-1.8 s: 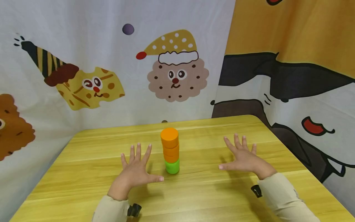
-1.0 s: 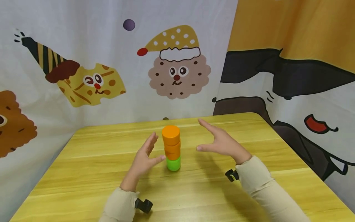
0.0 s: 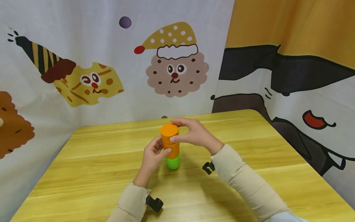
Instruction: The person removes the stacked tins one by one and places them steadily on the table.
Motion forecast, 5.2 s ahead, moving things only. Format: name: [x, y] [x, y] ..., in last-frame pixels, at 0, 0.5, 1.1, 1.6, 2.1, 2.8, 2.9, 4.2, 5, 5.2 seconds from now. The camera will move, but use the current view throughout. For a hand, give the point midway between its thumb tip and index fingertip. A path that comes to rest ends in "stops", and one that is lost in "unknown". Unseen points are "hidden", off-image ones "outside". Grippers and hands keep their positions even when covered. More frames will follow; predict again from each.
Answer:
orange round tin: [170, 132] [170, 132] [177, 124] [185, 128] [190, 137] [190, 152] [190, 155] [191, 158] stops
left hand: [169, 142] [170, 142] [169, 142] [170, 142] [170, 142] [170, 142] [170, 141] [168, 144] [170, 149] [171, 149]
right hand: [171, 130] [171, 131] [178, 122] [187, 125] [192, 135] [191, 150] [191, 152] [190, 143] [173, 137] [173, 137]

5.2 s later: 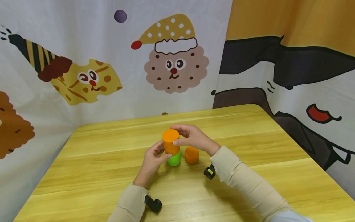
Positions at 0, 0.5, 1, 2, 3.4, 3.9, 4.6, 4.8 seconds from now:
orange round tin: [171, 138] [172, 136] [179, 134] [200, 134] [207, 146] [207, 151] stops
right hand: [172, 135] [172, 133] [179, 131] [201, 131] [208, 144] [208, 149] stops

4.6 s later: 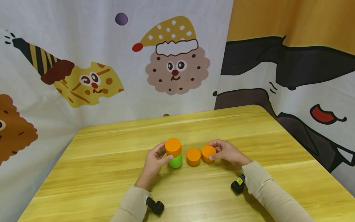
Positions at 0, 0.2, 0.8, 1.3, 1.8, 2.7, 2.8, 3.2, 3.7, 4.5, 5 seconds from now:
orange round tin: [173, 147] [173, 147] [173, 147] [173, 147] [173, 147] [175, 145] [177, 145] [185, 144] [197, 144] [215, 143] [221, 144]
right hand: [210, 153] [210, 153] [200, 138] [178, 142] [174, 144] [176, 143] [177, 143] [186, 141] [199, 142] [216, 142] [222, 143]

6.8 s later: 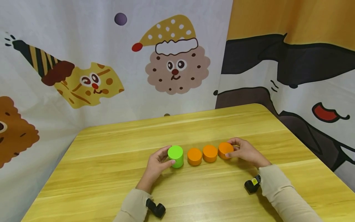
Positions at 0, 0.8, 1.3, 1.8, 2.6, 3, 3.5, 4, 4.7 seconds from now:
green round tin: [176, 154] [176, 154] [176, 153] [176, 154] [181, 149] [190, 146] [203, 143] [214, 143] [229, 141]
right hand: [227, 150] [193, 144] [178, 151] [176, 153] [181, 150] [190, 147] [203, 144] [214, 143] [230, 141]

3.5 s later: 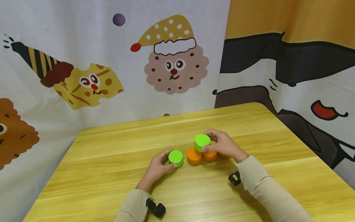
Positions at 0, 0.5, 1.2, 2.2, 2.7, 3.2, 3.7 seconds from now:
green round tin: [202, 142] [213, 142] [228, 140] [239, 141] [240, 145] stops
right hand: [203, 143] [214, 142] [229, 139] [240, 139] [240, 143] stops

